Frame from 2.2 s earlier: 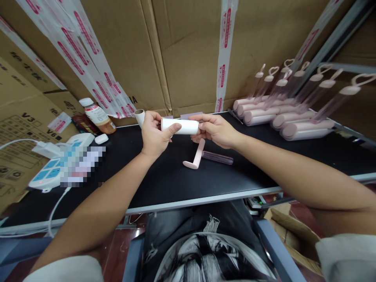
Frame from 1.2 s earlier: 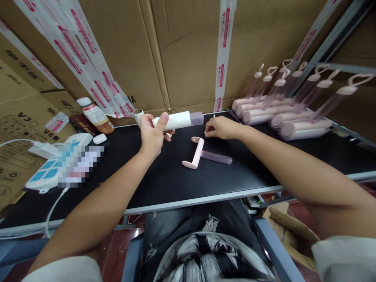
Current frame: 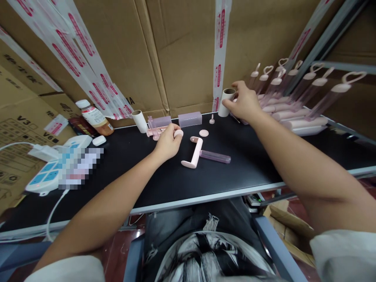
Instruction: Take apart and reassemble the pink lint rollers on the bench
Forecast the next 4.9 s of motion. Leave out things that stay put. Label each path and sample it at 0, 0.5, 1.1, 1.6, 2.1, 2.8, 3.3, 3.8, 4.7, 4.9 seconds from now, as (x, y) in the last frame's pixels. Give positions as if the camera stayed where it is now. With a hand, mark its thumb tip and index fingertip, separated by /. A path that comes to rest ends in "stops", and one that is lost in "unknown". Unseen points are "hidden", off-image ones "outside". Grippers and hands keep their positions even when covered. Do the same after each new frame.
white lint roll: (226, 103) (217, 109) (211, 113) (213, 109) stops
pink roller frame: (196, 153) (196, 153) (196, 153) (196, 152) (184, 134) (169, 117) (193, 116) (195, 125) stops
translucent purple handle: (216, 157) (216, 157) (216, 157) (216, 157) (201, 131) (218, 85) (203, 122) (202, 128) (190, 126) (189, 126)
round pink end cap: (179, 134) (181, 137) (190, 135) stops
pink heart-shaped loop cap: (212, 120) (212, 120) (212, 120) (212, 120) (212, 120) (212, 120) hidden hidden (206, 128) (204, 128)
left hand: (178, 135)/(180, 133) (179, 139)/(182, 138) (178, 140)/(187, 135) (197, 153)/(189, 158) (188, 129)/(191, 128) (177, 113)/(171, 117) (187, 117)/(187, 117) (193, 123)/(194, 121) (191, 120)/(186, 119) (191, 121)/(187, 120)
right hand: (223, 101)/(229, 86) (216, 108)/(218, 98) (211, 113)/(212, 101) (203, 158)/(212, 153) (193, 140)/(196, 132) (214, 99)/(217, 93) (209, 126)/(208, 126) (208, 130)/(210, 131) (204, 136)/(208, 125) (206, 137)/(207, 128)

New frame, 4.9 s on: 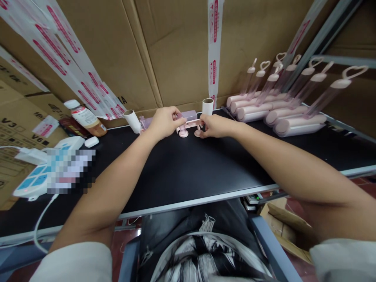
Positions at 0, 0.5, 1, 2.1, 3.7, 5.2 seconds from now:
pink roller frame: (190, 124) (187, 125) (187, 124) (180, 127) stops
translucent purple handle: (183, 126) (182, 125) (182, 123) (180, 119) stops
translucent purple roller cover: hidden hidden hidden hidden (300, 130) (156, 144)
white lint roll: hidden hidden hidden hidden (300, 129) (186, 112)
pink roller frame: hidden hidden hidden hidden (297, 122) (195, 103)
translucent purple handle: hidden hidden hidden hidden (320, 101) (220, 92)
pink heart-shaped loop cap: (351, 75) (351, 75) (351, 75) (351, 75) (351, 75) (242, 78)
left hand: (185, 121)/(181, 120) (182, 119)/(178, 117) (184, 122)/(181, 116) (173, 89)/(160, 86) (136, 109)/(135, 109) (151, 153)/(146, 141)
right hand: (201, 137)/(202, 127) (193, 134)/(196, 130) (199, 118)/(206, 116) (206, 116)/(211, 102) (315, 103)/(328, 94) (198, 98)/(202, 104)

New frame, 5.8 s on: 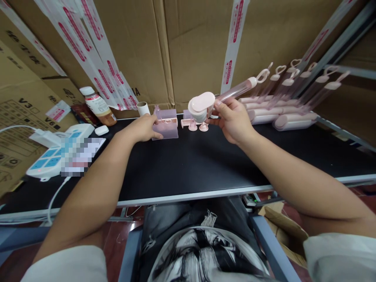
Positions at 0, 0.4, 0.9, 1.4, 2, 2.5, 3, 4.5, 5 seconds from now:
white lint roll: (198, 110) (195, 112) (169, 117) (156, 112) (175, 133) (185, 145) (184, 144) (180, 122) (182, 122)
pink roller frame: (206, 106) (203, 108) (181, 113) (167, 110) (184, 138) (189, 154) (188, 153) (190, 155) (190, 155)
translucent purple handle: (234, 92) (231, 94) (205, 114) (190, 112) (202, 150) (199, 172) (197, 173) (208, 164) (208, 164)
pink heart-shaped loop cap: (260, 78) (258, 77) (234, 109) (211, 111) (222, 162) (214, 196) (210, 198) (229, 177) (229, 177)
left hand: (161, 137)/(157, 125) (161, 135)/(157, 122) (190, 122)/(180, 108) (171, 113)/(162, 105) (191, 138)/(188, 125) (201, 148)/(198, 139) (198, 149)/(199, 139) (186, 112)/(170, 110) (184, 111)/(165, 111)
right hand: (212, 101)/(214, 105) (210, 102)/(213, 107) (209, 106)/(197, 117) (212, 105)/(206, 110) (198, 129)/(195, 115) (198, 142)/(199, 135) (200, 143)/(200, 135) (196, 139)/(186, 126) (195, 133)/(186, 125)

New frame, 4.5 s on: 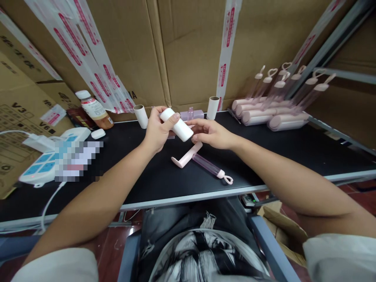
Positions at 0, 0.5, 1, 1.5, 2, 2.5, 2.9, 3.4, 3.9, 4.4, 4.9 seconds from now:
white lint roll: (177, 125) (178, 124) (179, 123) (183, 122) (185, 117) (183, 119) (176, 118) (132, 130) (137, 128) stops
round pink end cap: hidden hidden (161, 120) (164, 130) (166, 140) (168, 148) stops
round pink end cap: hidden hidden hidden hidden (203, 119) (201, 120) (197, 122) (195, 126) (193, 128) (190, 134) (189, 133)
right hand: (192, 141)/(183, 128) (191, 135)/(182, 127) (192, 128)/(187, 119) (195, 121)/(191, 116) (196, 116)/(196, 114) (195, 118)/(192, 115) (195, 120)/(191, 116) (192, 127)/(194, 124) (189, 132)/(190, 126) (190, 135)/(197, 129) (187, 134)/(192, 137)

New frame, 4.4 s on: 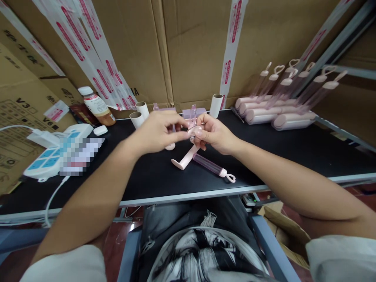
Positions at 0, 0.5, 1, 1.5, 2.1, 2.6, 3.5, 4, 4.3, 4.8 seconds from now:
pink roller frame: (189, 156) (189, 156) (189, 156) (189, 156) (189, 156) (185, 134) (138, 98) (167, 131) (168, 133) (169, 136)
translucent purple handle: (207, 164) (207, 164) (207, 164) (207, 164) (209, 164) (196, 138) (210, 107) (194, 147) (191, 155) (190, 156)
round pink end cap: (193, 132) (192, 131) (159, 145) hidden hidden hidden (159, 146) stops
left hand: (187, 133)/(186, 130) (189, 141)/(188, 135) (157, 147)/(157, 146) (171, 147)/(167, 145) (171, 146)/(167, 144) (192, 130)/(195, 131) (156, 116)/(165, 111) (162, 129)/(164, 129) (163, 130)/(164, 131) (163, 132)/(164, 131)
right hand: (193, 132)/(199, 126) (190, 131)/(194, 135) (186, 137)/(193, 139) (186, 141)/(192, 141) (195, 168)/(205, 162) (186, 151)/(198, 140) (198, 120)/(209, 121) (193, 154)/(195, 149) (183, 164)/(181, 151) (171, 173)/(167, 153)

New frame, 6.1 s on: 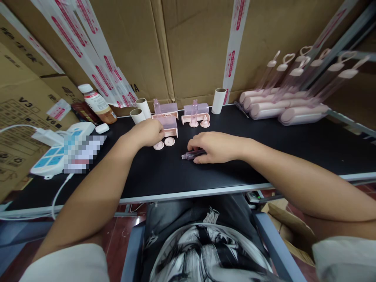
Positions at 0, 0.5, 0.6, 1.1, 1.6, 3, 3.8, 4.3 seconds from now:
translucent purple handle: (195, 154) (196, 154) (197, 153) (188, 134) (186, 128) (150, 135) (158, 126) (158, 125)
pink heart-shaped loop cap: hidden hidden hidden (200, 132) (192, 127) (170, 136) stops
left hand: (162, 134)/(159, 140) (164, 136)/(159, 141) (167, 135)/(161, 140) (188, 139)/(184, 137) (190, 131)/(189, 127) (153, 141)/(155, 131) (162, 132)/(161, 117) (159, 130)/(160, 117)
right hand: (195, 160)/(192, 155) (207, 157)/(200, 151) (210, 155)/(205, 150) (190, 140)/(193, 136) (190, 125)/(191, 132) (171, 138)/(173, 139) (170, 140)/(169, 131) (172, 141)/(172, 135)

